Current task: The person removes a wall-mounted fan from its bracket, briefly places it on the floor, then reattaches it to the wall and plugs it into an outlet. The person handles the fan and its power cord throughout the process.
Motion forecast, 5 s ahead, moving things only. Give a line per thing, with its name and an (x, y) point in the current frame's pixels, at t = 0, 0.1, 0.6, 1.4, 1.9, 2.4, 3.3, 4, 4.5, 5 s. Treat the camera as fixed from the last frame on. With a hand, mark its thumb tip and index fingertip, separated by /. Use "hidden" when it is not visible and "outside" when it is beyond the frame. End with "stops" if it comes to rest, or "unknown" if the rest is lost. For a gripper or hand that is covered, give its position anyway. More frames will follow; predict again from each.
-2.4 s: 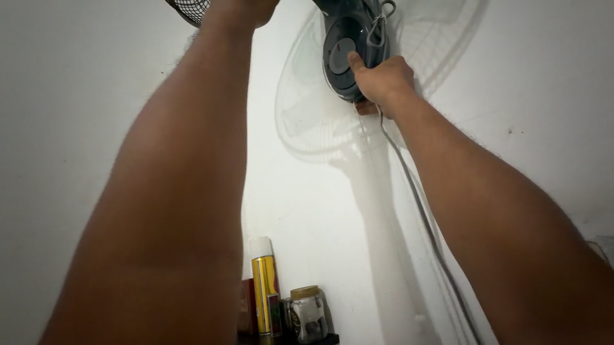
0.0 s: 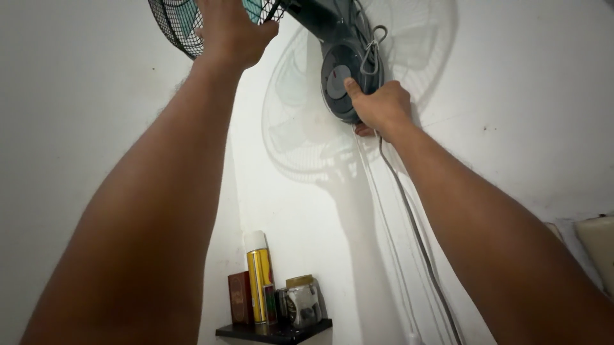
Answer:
gray wall fan with teal blades and cord: (312, 15) (309, 16) (268, 24) outside outside outside (119, 43) outside outside outside
left hand: (271, 26)/outside (269, 29)/outside (231, 71)/outside outside outside outside (136, 106)/outside (184, 47)/outside (217, 19)/outside outside
right hand: (345, 79)/(367, 107) (344, 82)/(366, 109) (329, 106)/(348, 122) (180, 212)/(223, 207) (158, 238)/(192, 198) (103, 264)/(161, 195) (255, 141)/(290, 151) (277, 92)/(309, 104) (293, 81)/(313, 107) (305, 75)/(318, 99)

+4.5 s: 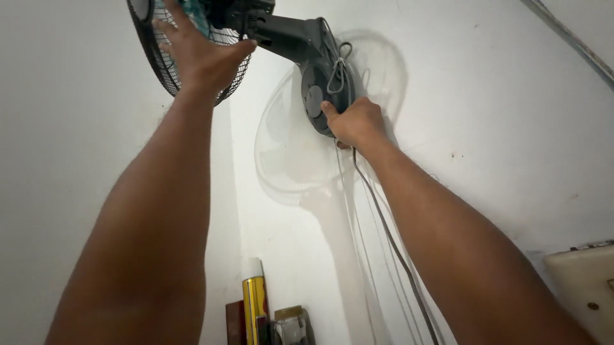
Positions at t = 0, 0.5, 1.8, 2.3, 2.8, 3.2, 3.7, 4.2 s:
gray wall fan with teal blades and cord: (259, 29) (293, 26) (322, 48) (303, 47) (300, 48) (295, 49) (291, 52) (279, 49)
left hand: (247, 49)/outside (277, 24)/(260, 6) unknown
right hand: (322, 104)/(342, 129) (334, 98)/(347, 121) (344, 96)/(357, 120) (344, 102)/(360, 126) (344, 108)/(360, 136) (343, 116)/(362, 143) (341, 118)/(361, 144) (340, 123)/(363, 150)

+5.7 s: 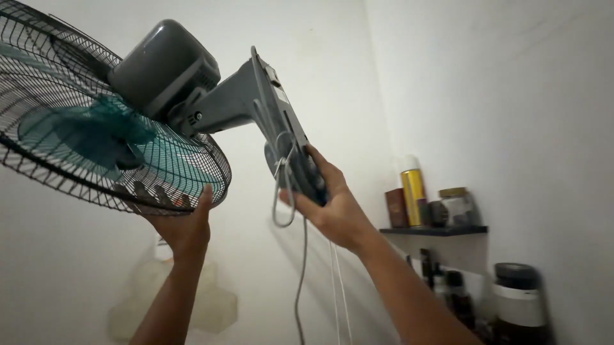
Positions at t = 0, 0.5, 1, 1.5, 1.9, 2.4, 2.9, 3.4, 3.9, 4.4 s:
gray wall fan with teal blades and cord: (182, 119) (149, 135) (131, 142) (137, 146) (164, 112) (229, 64) (281, 38) (339, 9) outside outside
left hand: (209, 192)/(134, 188) (178, 213)/(100, 207) (155, 214)/(97, 204) (160, 216)/(92, 208) (189, 184)/(108, 165) (246, 131)/(156, 113) (296, 95)/(216, 79) (355, 54)/(271, 36) (379, 47)/(314, 38) (404, 0)/outside
right hand: (281, 196)/(310, 147) (240, 231)/(281, 163) (207, 235)/(253, 159) (222, 225)/(256, 158) (276, 165)/(283, 120) (336, 106)/(343, 96) (395, 67)/(394, 90) (442, 56)/(463, 46) (500, 9)/outside outside

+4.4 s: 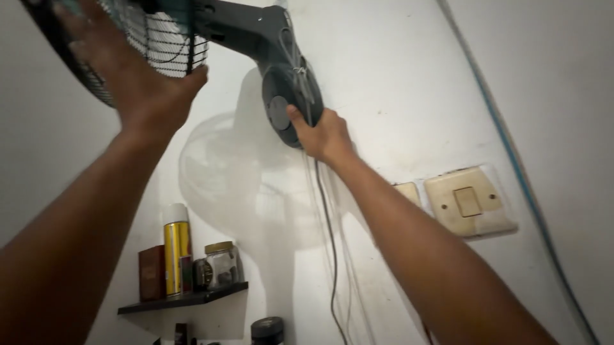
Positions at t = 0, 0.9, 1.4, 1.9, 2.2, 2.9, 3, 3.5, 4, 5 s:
gray wall fan with teal blades and cord: (201, 19) outside outside outside outside outside outside outside outside outside
left hand: (187, 79)/(87, 15) outside outside outside outside outside outside outside outside outside
right hand: (286, 109)/(308, 128) (285, 44)/(305, 79) (289, 33)/(306, 72) (280, 25)/(302, 66) (281, 28)/(305, 67) (280, 40)/(303, 81) (282, 37)/(303, 78) (281, 46)/(304, 72) (287, 39)/(305, 67) (290, 41)/(305, 73)

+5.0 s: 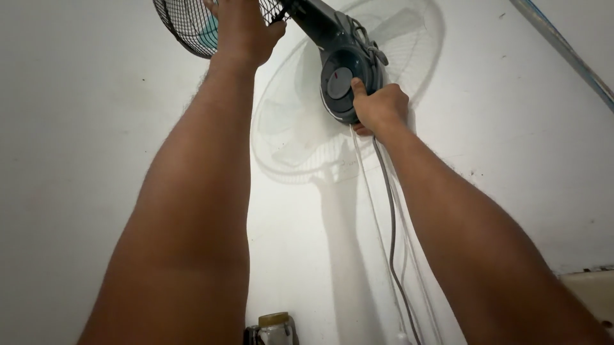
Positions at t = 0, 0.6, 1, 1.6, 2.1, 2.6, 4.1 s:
gray wall fan with teal blades and cord: (302, 11) (299, 14) (275, 23) (137, 42) hidden hidden hidden
left hand: (283, 28)/outside (275, 43)/outside (250, 80)/outside (126, 196)/outside unknown
right hand: (351, 80)/(364, 109) (350, 95)/(363, 126) (339, 117)/(354, 143) (307, 228)/(334, 225) outside/(230, 339) unknown

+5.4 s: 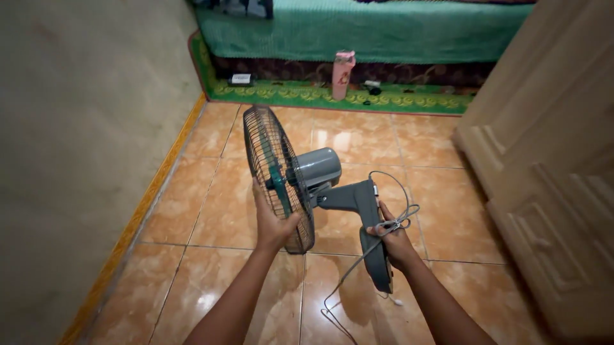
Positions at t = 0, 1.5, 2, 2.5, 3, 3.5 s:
gray wall fan with teal blades and cord: (315, 196) (320, 184) (319, 187) (327, 229) stops
left hand: (297, 213)/(254, 177) (331, 179)/(316, 148) (332, 193)/(315, 157) (380, 244)/(369, 222) outside outside
right hand: (372, 229)/(381, 204) (350, 215)/(340, 221) (359, 221)/(358, 227) (433, 252)/(427, 245) outside outside

